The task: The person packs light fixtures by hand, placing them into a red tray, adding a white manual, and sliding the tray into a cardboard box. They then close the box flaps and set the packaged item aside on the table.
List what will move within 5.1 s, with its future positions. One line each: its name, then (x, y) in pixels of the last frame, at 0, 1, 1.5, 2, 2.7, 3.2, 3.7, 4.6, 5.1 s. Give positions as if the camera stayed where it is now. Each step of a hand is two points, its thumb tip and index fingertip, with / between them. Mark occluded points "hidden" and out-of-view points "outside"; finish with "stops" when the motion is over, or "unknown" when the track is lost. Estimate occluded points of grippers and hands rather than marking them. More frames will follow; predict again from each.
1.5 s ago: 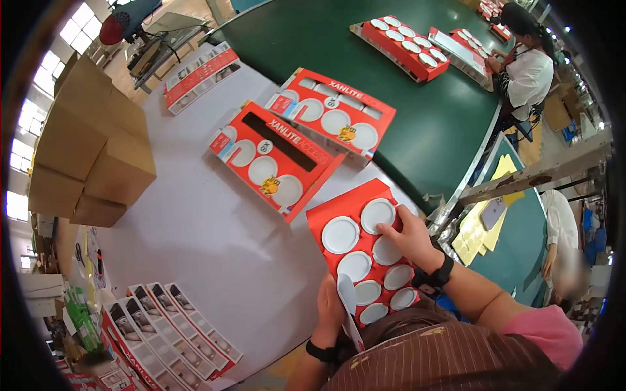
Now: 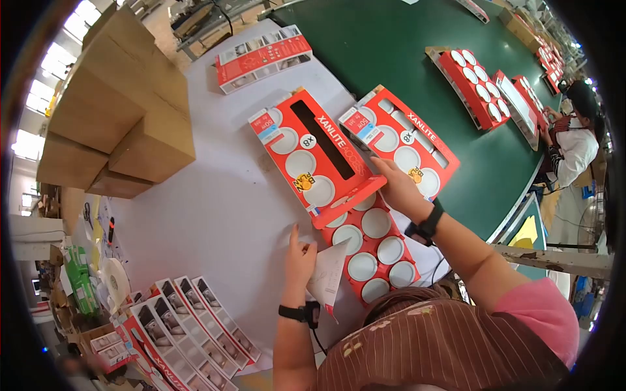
red tray of eight lights: (366, 244) (366, 244) (366, 244) (366, 244) (366, 244) (366, 244) (366, 244) (383, 276) (399, 306)
red Xanlite box: (311, 158) (327, 180) (325, 182) (338, 206) (340, 219) (342, 220) (360, 239) (390, 277) (446, 352)
white paper manual: (329, 274) (336, 287) (337, 290) (338, 308) (348, 314) (349, 309) (351, 329) (359, 355) outside
left hand: (311, 242)/(302, 230) (322, 252)/(321, 244) (321, 253)/(321, 246) (330, 274)/(330, 269) (352, 284)/(341, 271) (340, 278)/(333, 275) (346, 300)/(344, 294) (360, 329)/(361, 323) outside
right hand: (379, 180)/(376, 164) (394, 206)/(391, 202) (387, 208)/(389, 204) (409, 227)/(404, 225) (387, 245)/(389, 227) (391, 239)/(393, 232) (420, 254)/(417, 251) (443, 292)/(444, 287) (483, 284)/(477, 276)

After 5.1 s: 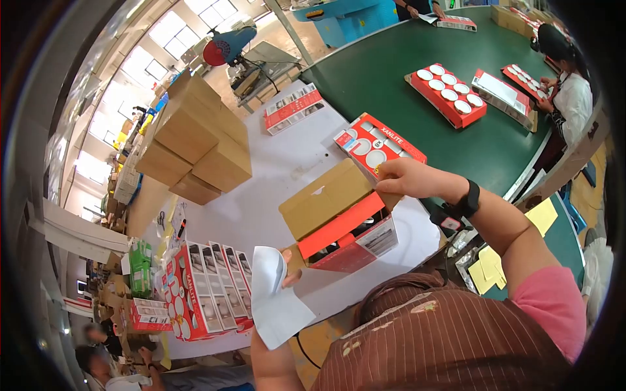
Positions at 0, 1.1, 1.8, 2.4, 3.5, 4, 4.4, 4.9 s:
red tray of eight lights: (340, 229) (351, 236) (344, 233) hidden hidden hidden hidden hidden
red Xanlite box: (348, 238) (350, 236) (348, 249) (332, 229) (332, 229) (334, 224) (350, 236) (326, 211)
white paper manual: (276, 298) (305, 307) (243, 301) (260, 285) (372, 223) (407, 134) (362, 146) (420, 133)
left hand: (277, 249)/(277, 264) (295, 250)/(305, 244) (215, 246)/(241, 233) (239, 220)/(251, 211) (308, 226)/(322, 206) (352, 236)/(355, 238) (346, 216)/(327, 203) (351, 225)/(324, 207)
right hand: (380, 192)/(384, 194) (380, 210)/(362, 179) (391, 219)/(378, 182) (343, 300)/(299, 277) (418, 203)/(433, 81) (419, 155)/(413, 141) (382, 159)/(379, 151) (427, 145)/(422, 140)

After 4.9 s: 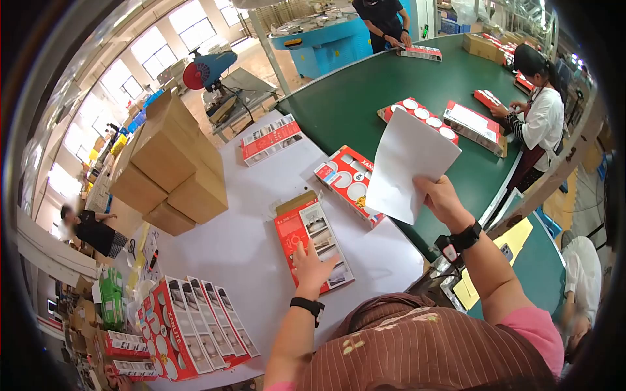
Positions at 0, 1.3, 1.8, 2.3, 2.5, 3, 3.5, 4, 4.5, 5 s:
red tray of eight lights: hidden (282, 232) (307, 297) (292, 304) (321, 296) hidden hidden hidden hidden hidden
red Xanlite box: (313, 244) (279, 232) (300, 302) (305, 312) (316, 313) (317, 314) (310, 317) (312, 315) (293, 310) (313, 319)
white paper manual: (409, 166) (278, 248) (321, 326) (329, 211) (289, 267) (282, 287) (286, 284) (281, 289) (283, 295) (268, 277)
left hand: (338, 257)/(309, 240) (274, 262)/(244, 243) (280, 338)/(271, 314) (316, 323)/(293, 301) (313, 320)/(299, 306) (311, 316)/(308, 314) (309, 312)/(299, 314) (306, 312)/(293, 306) (313, 311)/(305, 307) (308, 308)/(294, 307)
right hand: (416, 177)/(410, 173) (312, 244)/(304, 239) (361, 313)/(335, 310) (360, 238)/(350, 233) (326, 266)/(317, 258) (316, 282)/(308, 273) (318, 275)/(314, 263) (318, 279)/(308, 269) (322, 283)/(304, 276) (301, 269)/(295, 266)

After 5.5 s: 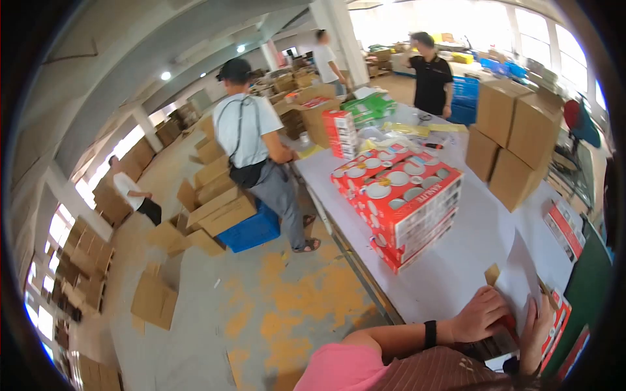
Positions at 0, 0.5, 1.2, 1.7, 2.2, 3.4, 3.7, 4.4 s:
red tray of eight lights: hidden hidden (513, 297) (511, 295) (514, 297) (511, 306) (519, 303) (502, 326)
red Xanlite box: (499, 334) (503, 323) (506, 322) (502, 323) (506, 318) (510, 316) (514, 315) (508, 324)
white paper manual: (522, 279) (519, 279) (515, 305) (515, 302) (518, 308) hidden hidden hidden
left hand: (497, 324)/(506, 310) (498, 325)/(505, 313) (493, 322)/(505, 312) (490, 324)/(504, 316) (489, 322)/(505, 312) (482, 325)/(499, 316) (480, 293)/(484, 263) (489, 307)/(496, 299)
right hand: (533, 301)/(534, 298) (527, 308)/(533, 295) (525, 328)/(532, 330) (528, 321)/(531, 322) (528, 332)/(534, 330) (520, 334)/(526, 326) (526, 329)/(530, 329) (544, 324)/(549, 315)

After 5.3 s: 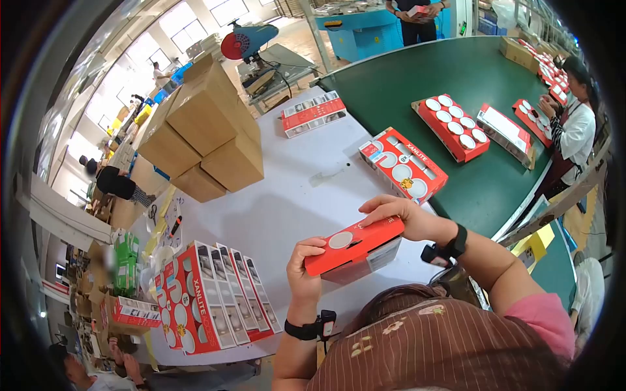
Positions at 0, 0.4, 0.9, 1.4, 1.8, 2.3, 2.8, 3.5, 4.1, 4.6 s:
red Xanlite box: (356, 250) (356, 252) (359, 250) (365, 236) (372, 232) (375, 231) (393, 251) (335, 249) (322, 253) (302, 275)
red Xanlite box: (403, 165) (403, 165) (403, 165) (403, 165) (403, 165) (403, 165) (403, 165) (410, 163) (390, 175) (321, 250)
left hand: (323, 255)/(322, 247) (333, 264)/(331, 244) (341, 277)/(343, 247) (355, 261)/(347, 225) (359, 256)/(348, 223) (371, 261)/(351, 227) (380, 275)/(370, 243) (339, 300)/(335, 280) (322, 295)/(303, 290) (301, 294)/(307, 290)
right hand: (378, 236)/(363, 222) (381, 244)/(364, 225) (387, 257)/(365, 233) (378, 259)/(373, 249) (370, 250)/(381, 245) (377, 245)/(385, 243) (437, 220)/(435, 218) (437, 172)/(439, 164) (423, 186)/(424, 184) (363, 260)/(365, 242)

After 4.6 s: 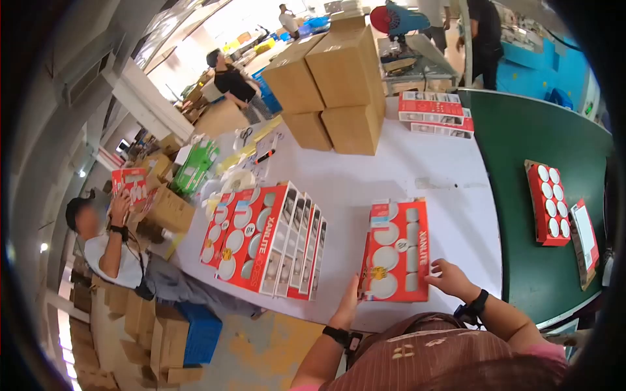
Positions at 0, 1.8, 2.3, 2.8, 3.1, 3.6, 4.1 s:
red Xanlite box: (366, 262) hidden hidden hidden (283, 211) stops
red Xanlite box: (397, 250) hidden hidden hidden (246, 218) stops
red tray of eight lights: (551, 203) (551, 203) (547, 202) (535, 204) (497, 217) (449, 244) (445, 254)
red Xanlite box: (535, 205) (535, 205) (528, 203) (513, 208) (468, 225) (444, 197) (449, 203)

